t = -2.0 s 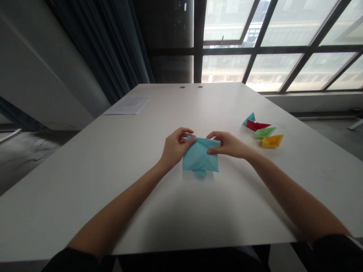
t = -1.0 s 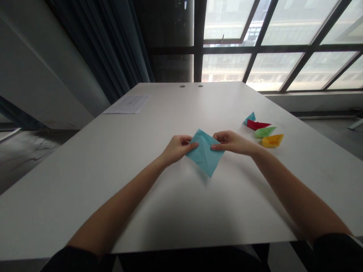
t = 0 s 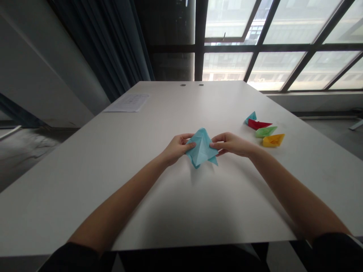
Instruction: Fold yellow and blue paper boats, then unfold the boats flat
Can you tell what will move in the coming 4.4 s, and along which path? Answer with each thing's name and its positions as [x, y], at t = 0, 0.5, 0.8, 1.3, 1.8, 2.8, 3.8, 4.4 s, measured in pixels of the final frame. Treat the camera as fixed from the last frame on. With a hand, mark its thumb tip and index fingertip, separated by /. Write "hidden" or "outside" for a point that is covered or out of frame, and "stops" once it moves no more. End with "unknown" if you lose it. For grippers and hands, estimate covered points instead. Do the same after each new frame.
light blue folded paper sheet: [201, 148] [202, 147] [201, 144] [208, 135] [203, 126] [193, 130] [192, 131] [196, 141]
left hand: [200, 144]/[200, 137] [197, 143]/[196, 132] [193, 143]/[195, 139] [197, 148]/[201, 133] [195, 139]/[192, 135] [185, 131]/[183, 132] [184, 132]/[182, 132] [188, 131]/[187, 132]
right hand: [210, 146]/[210, 150] [212, 143]/[209, 138] [216, 138]/[208, 135] [215, 132]/[212, 134] [213, 134]/[217, 116] [209, 148]/[203, 149] [213, 147]/[200, 142] [210, 157]/[203, 158]

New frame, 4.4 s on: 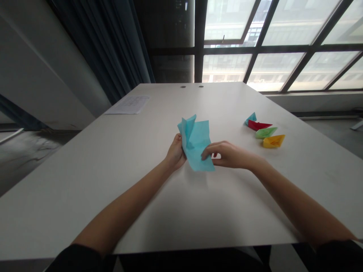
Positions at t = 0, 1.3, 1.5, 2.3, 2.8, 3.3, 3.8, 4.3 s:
light blue folded paper sheet: [196, 144] [198, 138] [197, 135] [199, 137] [196, 141] [200, 141] [199, 142] [200, 145]
left hand: [188, 134]/[187, 135] [188, 135]/[187, 137] [190, 137]/[188, 139] [189, 137]/[189, 140] [186, 137]/[187, 141] [190, 138]/[190, 142] [190, 138]/[189, 141] [194, 142]/[189, 142]
right hand: [210, 160]/[204, 162] [211, 152]/[208, 151] [209, 145]/[207, 142] [218, 138]/[213, 136] [215, 141]/[210, 140] [220, 141]/[210, 142] [215, 133]/[205, 143] [206, 138]/[205, 141]

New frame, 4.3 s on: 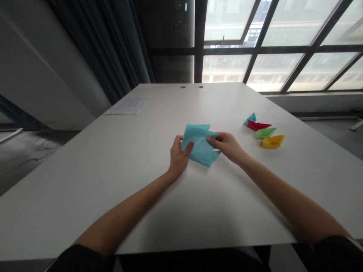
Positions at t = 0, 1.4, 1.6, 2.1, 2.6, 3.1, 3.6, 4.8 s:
light blue folded paper sheet: [200, 145] [201, 145] [203, 151] [202, 150] [204, 152] [206, 151] [206, 139] [210, 144]
left hand: [194, 142]/[189, 142] [202, 158]/[196, 140] unknown
right hand: [206, 138]/[205, 141] [214, 150]/[213, 147] [215, 150]/[211, 150] [214, 153]/[206, 151] [214, 146]/[212, 138] [216, 152]/[220, 137] [218, 154]/[221, 139] [222, 153]/[218, 144]

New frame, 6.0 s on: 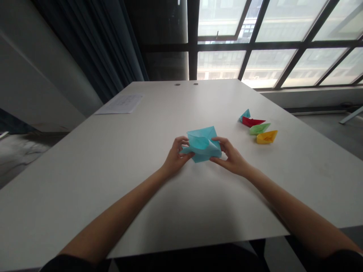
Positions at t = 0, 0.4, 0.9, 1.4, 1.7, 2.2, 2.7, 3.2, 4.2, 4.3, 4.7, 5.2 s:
light blue folded paper sheet: [202, 144] [200, 142] [199, 143] [197, 144] [198, 144] [202, 148] [203, 150] [204, 143] [201, 143] [200, 143] [204, 151] [208, 158]
left hand: [194, 155]/[190, 142] [194, 153]/[191, 149] [193, 151]/[192, 148] [193, 151]/[193, 147] [193, 152]/[193, 149] [196, 155]/[198, 153] [196, 153]/[187, 138] [199, 155]/[192, 147] [194, 154]/[195, 150] [190, 154]/[195, 150] [193, 157]/[200, 153] [197, 163]/[205, 161]
right hand: [212, 160]/[213, 141] [216, 152]/[217, 146] [215, 151]/[215, 145] [215, 151]/[213, 150] [212, 154]/[211, 150] [209, 160]/[208, 155] [214, 148]/[217, 159] [214, 147]/[218, 142] [215, 150]/[212, 146] [221, 145]/[218, 139] [215, 152]/[215, 150] [216, 147]/[215, 144]

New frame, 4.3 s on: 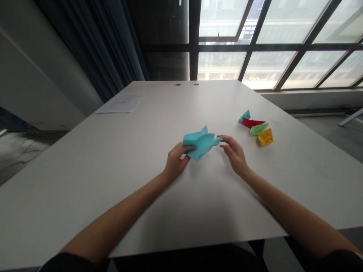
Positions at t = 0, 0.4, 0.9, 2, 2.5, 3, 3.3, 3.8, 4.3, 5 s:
light blue folded paper sheet: [200, 144] [204, 152] [208, 159] [203, 162] [200, 159] [204, 148] [203, 154] [204, 158] [202, 153] [202, 156]
left hand: [191, 154]/[195, 150] [194, 157]/[200, 154] [197, 163]/[205, 161] [199, 151]/[198, 145] [195, 149]/[193, 146] [186, 140]/[198, 147] [198, 155]/[189, 145] [193, 152]/[191, 152] [210, 176]/[206, 160] [213, 186]/[205, 166]
right hand: [221, 146]/[219, 139] [215, 153]/[215, 151] [216, 148]/[216, 144] [214, 151]/[209, 156] [214, 151]/[211, 137] [213, 152]/[214, 148] [211, 151]/[211, 147] [210, 153]/[212, 149] [208, 150]/[213, 154] [193, 148]/[193, 146]

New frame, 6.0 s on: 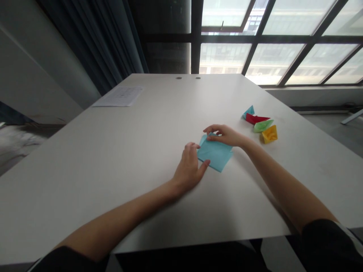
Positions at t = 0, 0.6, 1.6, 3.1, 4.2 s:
light blue folded paper sheet: [216, 153] [210, 127] [207, 135] [212, 157] [210, 156]
left hand: [208, 161]/[202, 149] [192, 143]/[194, 139] [195, 155]/[205, 149] [201, 138]/[201, 136] [201, 138]/[199, 132]
right hand: [207, 139]/[205, 136] [220, 114]/[215, 117] [219, 118]/[217, 114] [222, 134]/[220, 133] [227, 137]/[220, 140]

